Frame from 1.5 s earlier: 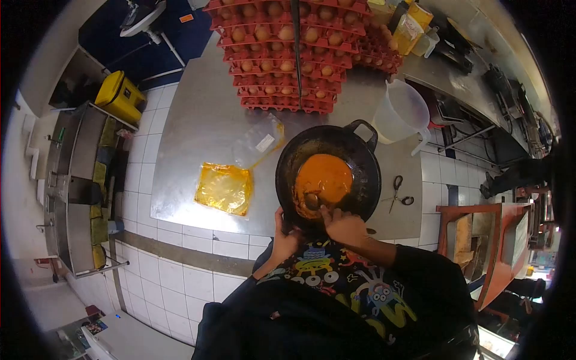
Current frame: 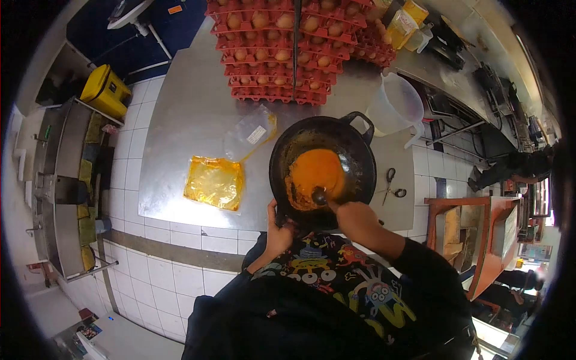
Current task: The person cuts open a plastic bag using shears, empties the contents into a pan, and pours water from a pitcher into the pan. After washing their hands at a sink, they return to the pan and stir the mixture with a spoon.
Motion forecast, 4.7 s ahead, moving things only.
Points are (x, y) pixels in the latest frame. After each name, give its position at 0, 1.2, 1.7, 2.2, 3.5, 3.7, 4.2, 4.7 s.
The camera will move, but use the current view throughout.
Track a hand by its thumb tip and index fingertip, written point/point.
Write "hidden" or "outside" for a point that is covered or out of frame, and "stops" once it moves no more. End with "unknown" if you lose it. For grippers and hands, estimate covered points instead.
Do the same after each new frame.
metal spoon with dark handle: (324, 198) (326, 189) (309, 196) (303, 190) (323, 190) (309, 192) (316, 177) (301, 184)
right hand: (344, 214)/(336, 204) (346, 202)/(334, 189) (331, 203)/(317, 192) (320, 206)/(314, 190) (341, 204)/(330, 190) (330, 210)/(319, 194) (335, 191)/(329, 180) (320, 205)/(311, 185)

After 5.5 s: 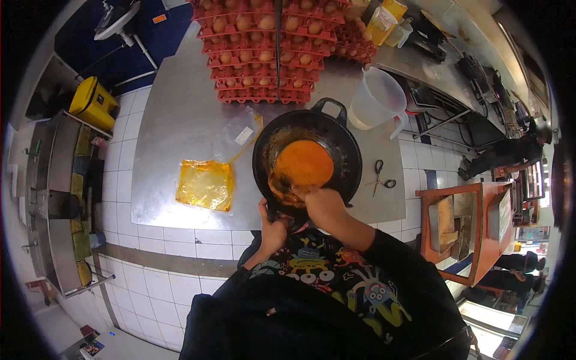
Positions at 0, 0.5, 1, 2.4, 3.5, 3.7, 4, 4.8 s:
metal spoon with dark handle: (289, 187) (306, 196) (303, 196) (307, 198) (336, 186) (321, 198) (308, 204) (308, 196)
left hand: (286, 218)/(269, 196) (287, 219)/(270, 196) (284, 223)/(273, 201) (290, 223)/(276, 200) stops
right hand: (312, 202)/(299, 187) (325, 210)/(314, 195) (318, 214)/(316, 210) (329, 215)/(323, 202) (352, 197)/(347, 190) (343, 214)/(335, 202) (329, 220)/(319, 204) (331, 207)/(323, 196)

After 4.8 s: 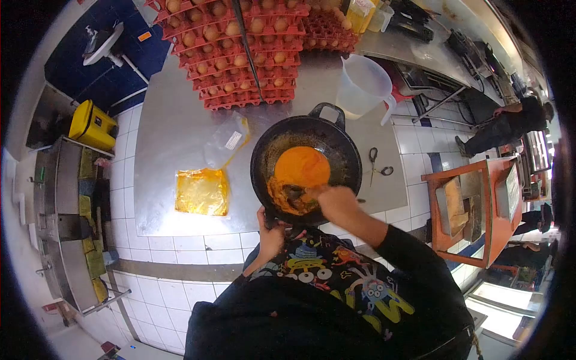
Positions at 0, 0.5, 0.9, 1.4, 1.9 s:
metal spoon with dark handle: (299, 193) (304, 193) (299, 193) (306, 203) (315, 201)
right hand: (324, 201)/(314, 191) (328, 204)/(320, 193) (322, 202)/(310, 193) (331, 214)/(317, 203) (337, 206)/(324, 201)

